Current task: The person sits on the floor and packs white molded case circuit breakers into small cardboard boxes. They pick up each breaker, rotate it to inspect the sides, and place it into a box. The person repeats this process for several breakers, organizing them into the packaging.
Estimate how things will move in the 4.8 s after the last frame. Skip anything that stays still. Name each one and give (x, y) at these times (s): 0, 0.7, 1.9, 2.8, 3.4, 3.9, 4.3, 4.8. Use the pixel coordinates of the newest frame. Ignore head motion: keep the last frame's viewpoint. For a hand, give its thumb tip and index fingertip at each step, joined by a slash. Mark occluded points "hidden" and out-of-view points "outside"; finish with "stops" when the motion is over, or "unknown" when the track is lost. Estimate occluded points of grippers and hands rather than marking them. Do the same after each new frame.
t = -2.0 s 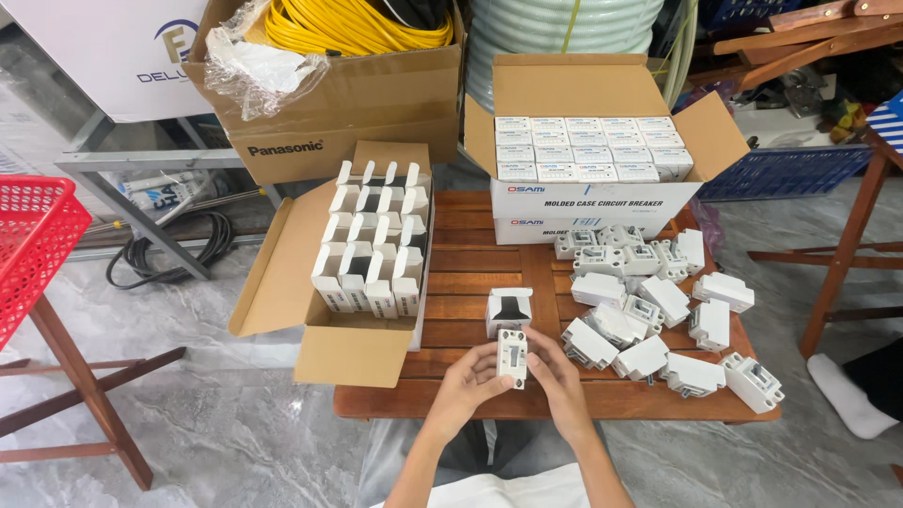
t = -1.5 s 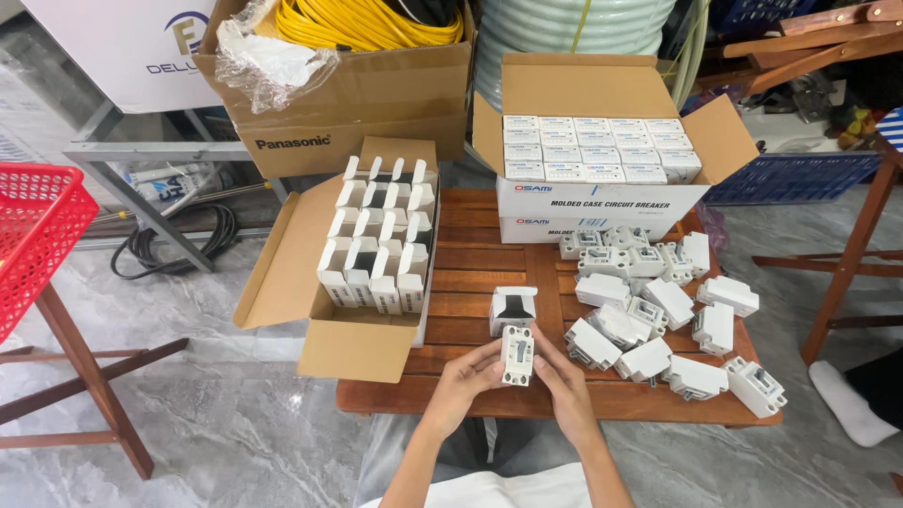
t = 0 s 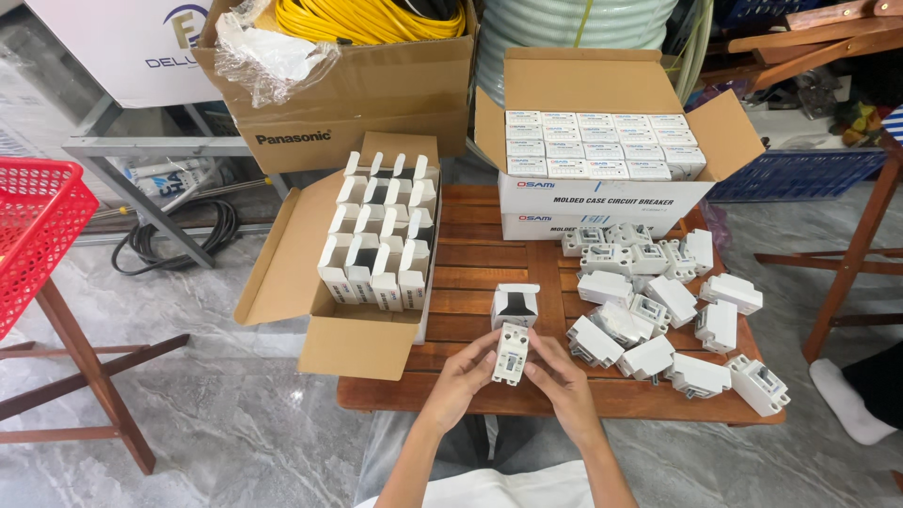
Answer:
white circuit breaker: (511, 354) (515, 356) (507, 352) (515, 359) (574, 347) (579, 343) (525, 282) (514, 291)
left hand: (495, 355)/(507, 330) (506, 362)/(509, 329) (502, 366)/(499, 328) (513, 360)/(507, 331) (535, 330)/(520, 304) (533, 319)/(534, 307) (527, 327)/(538, 314) (519, 327)/(521, 328)
right hand: (525, 367)/(526, 329) (520, 373)/(513, 345) (515, 376)/(519, 335) (516, 378)/(528, 333) (576, 352)/(577, 333) (587, 350)/(595, 318) (523, 290)/(544, 267) (509, 307)/(524, 280)

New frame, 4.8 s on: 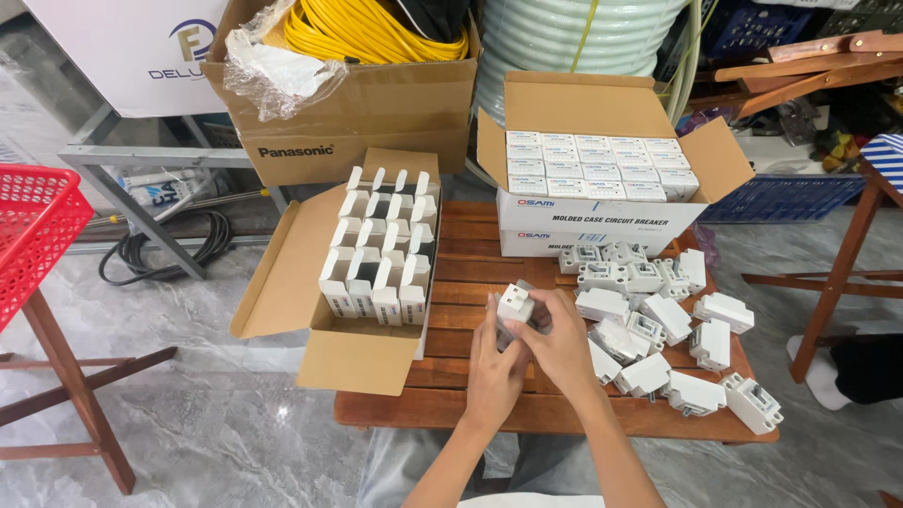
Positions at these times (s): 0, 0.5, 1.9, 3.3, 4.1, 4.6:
white circuit breaker: (515, 308) (509, 316) (509, 325) (510, 328) hidden hidden
left hand: (519, 343)/(522, 344) (519, 349)/(506, 354) (529, 344)/(508, 315) (528, 352)/(482, 302) (514, 340)/(517, 329) (511, 338)/(502, 314)
right hand: (511, 323)/(525, 296) (513, 334)/(517, 305) (630, 313)/(633, 317) (534, 329)/(530, 317) (539, 333)/(538, 310) (526, 335)/(518, 325)

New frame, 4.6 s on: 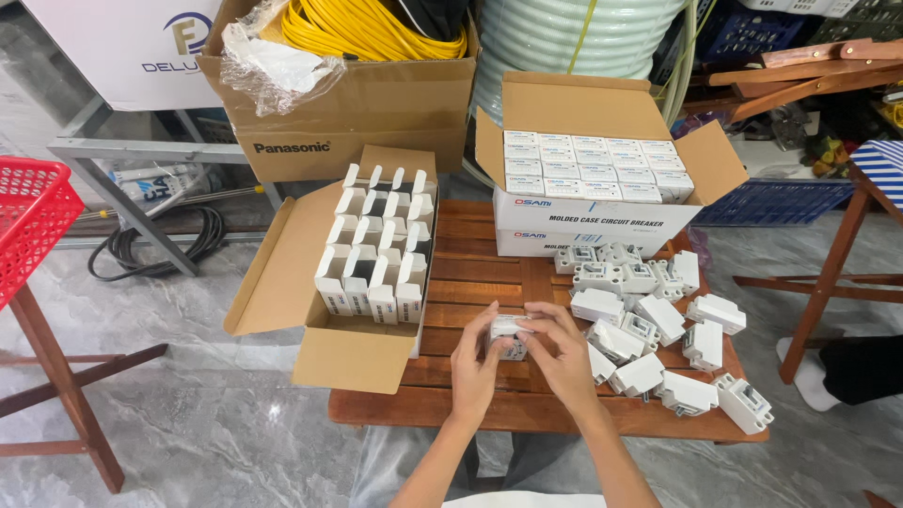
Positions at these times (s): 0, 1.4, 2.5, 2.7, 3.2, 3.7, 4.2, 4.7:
small white cardboard box: (509, 336) (510, 337) (583, 284) (723, 181) (699, 181) (683, 198) (690, 198) hidden
left hand: (507, 337)/(499, 313) (506, 346)/(503, 331) (515, 348)/(494, 307) (510, 347)/(497, 319) (499, 343)/(498, 325) (499, 347)/(501, 331) (493, 224)/(474, 209) (522, 157)/(517, 139)
right hand: (522, 334)/(514, 324) (523, 338)/(516, 334) (592, 290)/(613, 274) (730, 179)/(760, 185) (689, 189)/(721, 162) (654, 214)/(679, 198) (772, 180)/(735, 165) (674, 182)/(671, 159)

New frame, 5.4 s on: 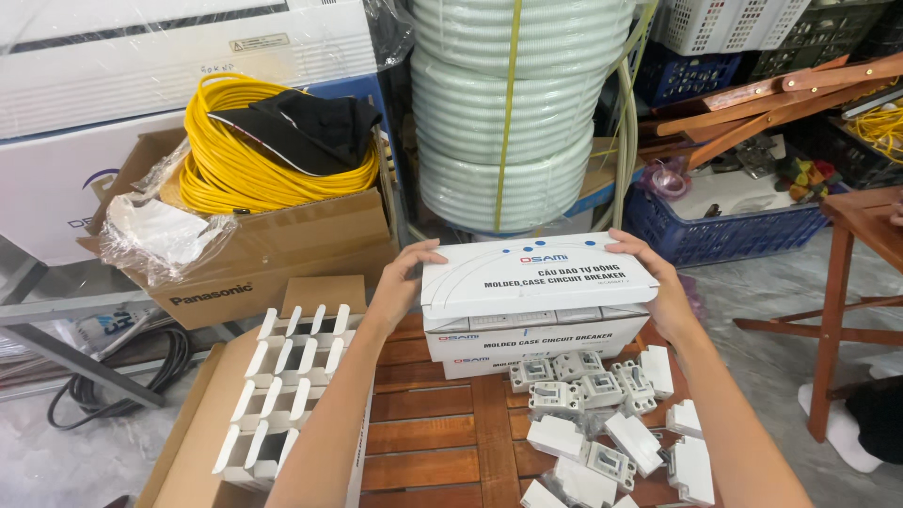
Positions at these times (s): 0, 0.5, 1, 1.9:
left hand: (435, 283)/(445, 261) (455, 331)/(459, 310) (459, 342)/(462, 318) (460, 336)/(457, 324)
right hand: (623, 270)/(610, 247) (619, 318)/(615, 295) (623, 319)/(615, 302) (590, 329)/(608, 310)

